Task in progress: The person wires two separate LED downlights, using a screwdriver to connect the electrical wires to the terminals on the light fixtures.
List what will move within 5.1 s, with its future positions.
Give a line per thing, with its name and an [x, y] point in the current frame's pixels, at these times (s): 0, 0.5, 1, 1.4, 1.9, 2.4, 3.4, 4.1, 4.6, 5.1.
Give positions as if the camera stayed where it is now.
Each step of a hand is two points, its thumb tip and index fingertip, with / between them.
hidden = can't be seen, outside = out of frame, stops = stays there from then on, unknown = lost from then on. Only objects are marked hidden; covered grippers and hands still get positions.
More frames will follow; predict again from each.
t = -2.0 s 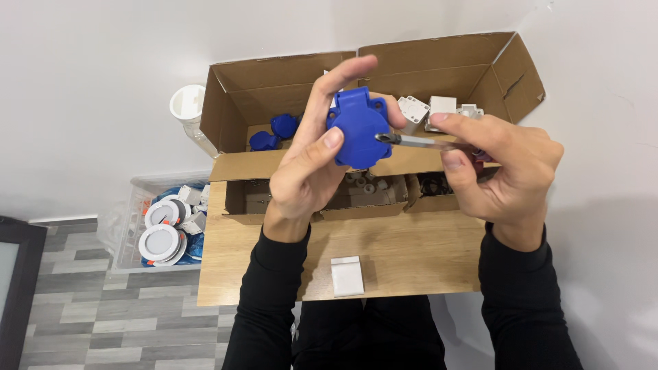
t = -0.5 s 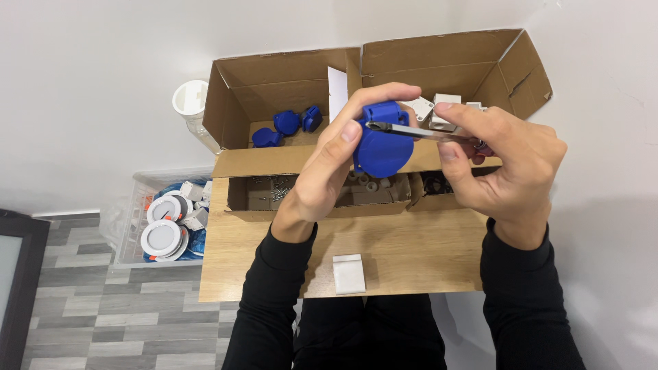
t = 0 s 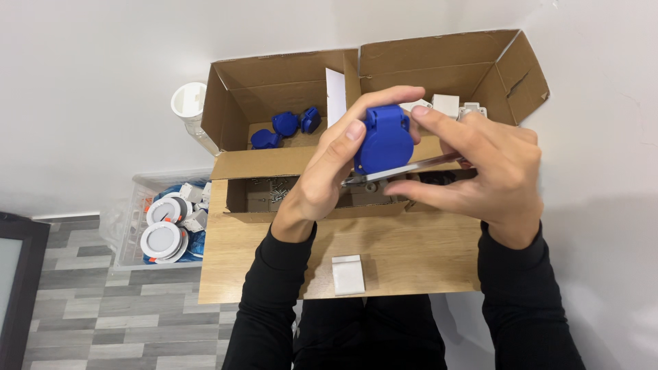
blue socket with hinged lid: [386, 141] [393, 150] [395, 165] [394, 165] [390, 165] [389, 169] [382, 165] [377, 148] [400, 153] [396, 152]
metal screwdriver shaft: [401, 171] [389, 190] [442, 215] [548, 99] [542, 128] [485, 186] [430, 222] [534, 213] [500, 206] [512, 238]
orange screwdriver handle: hidden hidden hidden [416, 180] [418, 177] [450, 165] [451, 171] [484, 168] [474, 165] [473, 168]
left hand: [358, 125]/[417, 93] [381, 126]/[427, 81] [372, 124]/[431, 108] [368, 132]/[438, 117] [364, 127]/[436, 118] [365, 129]/[430, 113] [370, 157]/[414, 98] [403, 184]/[383, 98] [395, 149]/[417, 141] [400, 184]/[396, 125]
right hand: [379, 186]/[423, 115] [388, 158]/[417, 112] [399, 197]/[415, 131] [476, 139]/[449, 168] [469, 155]/[417, 154] [407, 214]/[410, 139] [377, 195]/[407, 134] [456, 177]/[444, 112] [429, 159]/[431, 126] [445, 160]/[432, 118]

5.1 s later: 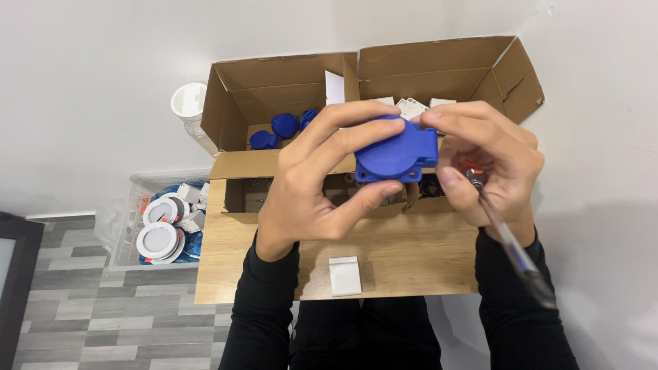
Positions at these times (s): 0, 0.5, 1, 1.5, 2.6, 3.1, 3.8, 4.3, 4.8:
metal screwdriver shaft: [508, 238] [496, 231] [523, 226] [512, 221] [498, 231] [516, 214] [534, 237] [517, 221] [511, 229]
left hand: [399, 184]/[396, 125] [407, 199]/[388, 100] [397, 178]/[392, 131] [395, 166]/[393, 117] [407, 194]/[381, 100] [398, 173]/[393, 136] [403, 201]/[394, 117] [381, 167]/[396, 134] [399, 185]/[403, 131]
right hand: [443, 161]/[431, 120] [426, 166]/[441, 139] [450, 174]/[442, 113] [431, 153]/[441, 121] [421, 168]/[435, 126] [439, 165]/[432, 112] [432, 156]/[441, 156] [423, 161]/[430, 124] [416, 167]/[427, 144]

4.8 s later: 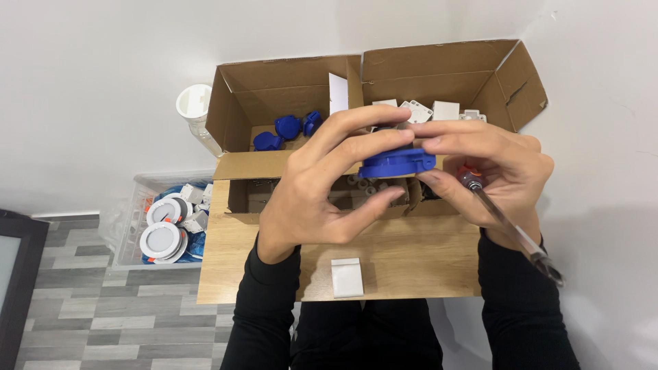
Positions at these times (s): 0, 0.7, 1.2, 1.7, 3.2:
blue socket with hinged lid: [397, 161] [292, 97] [294, 109] hidden hidden
white plastic socket housing: [347, 277] [347, 277] [337, 283] [358, 219] [387, 184]
metal screwdriver shaft: [514, 232] [347, 280] [331, 304] [364, 256] [403, 249]
orange screwdriver handle: [470, 176] [443, 208] [397, 244] [462, 183] [488, 166]
left hand: [402, 187]/[407, 134] [324, 121]/[293, 64] [306, 125]/[293, 88] [327, 101]/[325, 86] [363, 207]/[395, 140]
right hand: [420, 169]/[431, 147] [373, 256]/[350, 246] [356, 292]/[357, 276] [382, 249]/[355, 200] [399, 181]/[419, 142]

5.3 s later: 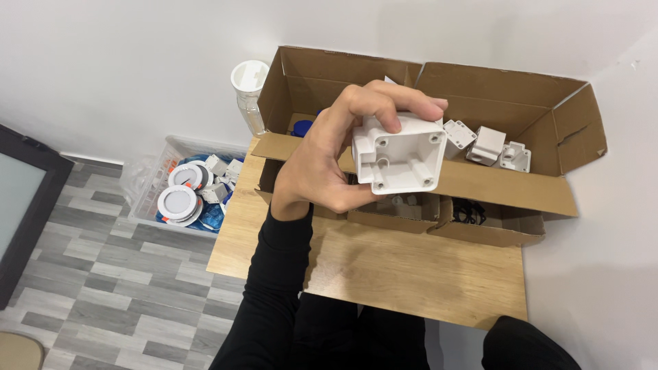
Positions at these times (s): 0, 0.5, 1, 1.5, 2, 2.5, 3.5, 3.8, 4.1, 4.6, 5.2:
white plastic socket housing: [401, 155] [421, 184] [396, 275] [384, 273] stops
metal screwdriver shaft: hidden hidden outside [500, 364] [445, 352] [456, 325] [437, 298] [434, 291] [438, 288] [438, 291] [436, 298]
orange screwdriver handle: hidden hidden [508, 354] [406, 355] [381, 343] [331, 289] [354, 276] stops
left hand: [396, 182]/[393, 134] [421, 215]/[425, 155] [395, 299]/[395, 255] [386, 292]/[379, 252] [396, 358]/[399, 323] [367, 299]/[354, 266] [374, 282]/[373, 252] [374, 281]/[372, 253] stops

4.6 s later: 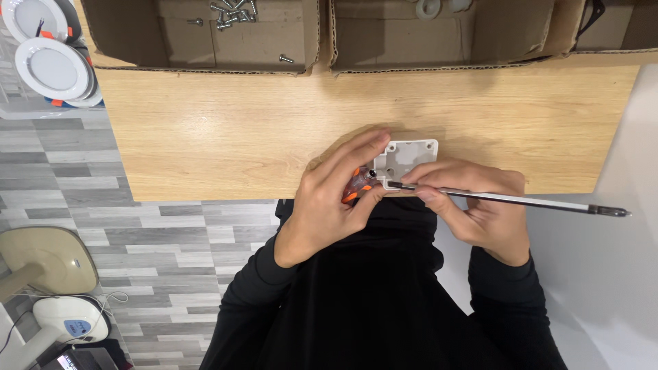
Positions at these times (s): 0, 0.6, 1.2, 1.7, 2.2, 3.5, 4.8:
metal screwdriver shaft: [507, 198] [500, 211] [502, 215] [503, 215] [500, 213] [508, 213] [505, 210]
left hand: [388, 179]/[385, 140] [388, 179]/[386, 140] [391, 180]/[388, 140] [401, 181]/[395, 137] stops

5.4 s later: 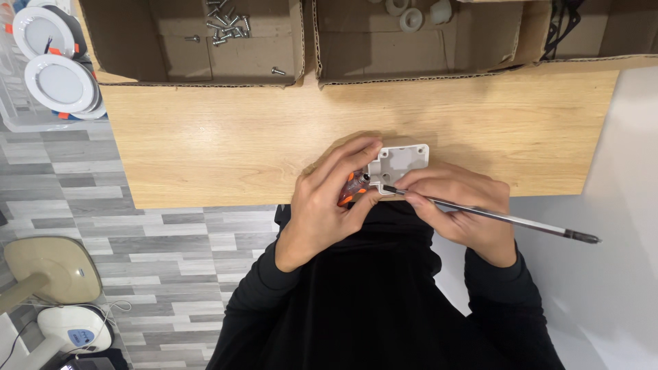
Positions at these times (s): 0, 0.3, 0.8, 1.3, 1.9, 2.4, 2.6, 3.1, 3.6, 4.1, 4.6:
metal screwdriver shaft: [490, 215] [493, 210] [493, 195] [494, 188] [497, 189] [497, 185] [489, 188] [492, 185] [491, 191] stops
right hand: [404, 190]/[407, 195] [412, 171]/[416, 175] [409, 166]/[414, 168] [405, 164]/[412, 171] [408, 165]/[415, 171] [408, 159]/[413, 183] [404, 163]/[410, 175] [407, 162]/[411, 169] [404, 155]/[411, 175] [400, 163]/[406, 164] [407, 159]/[411, 167]

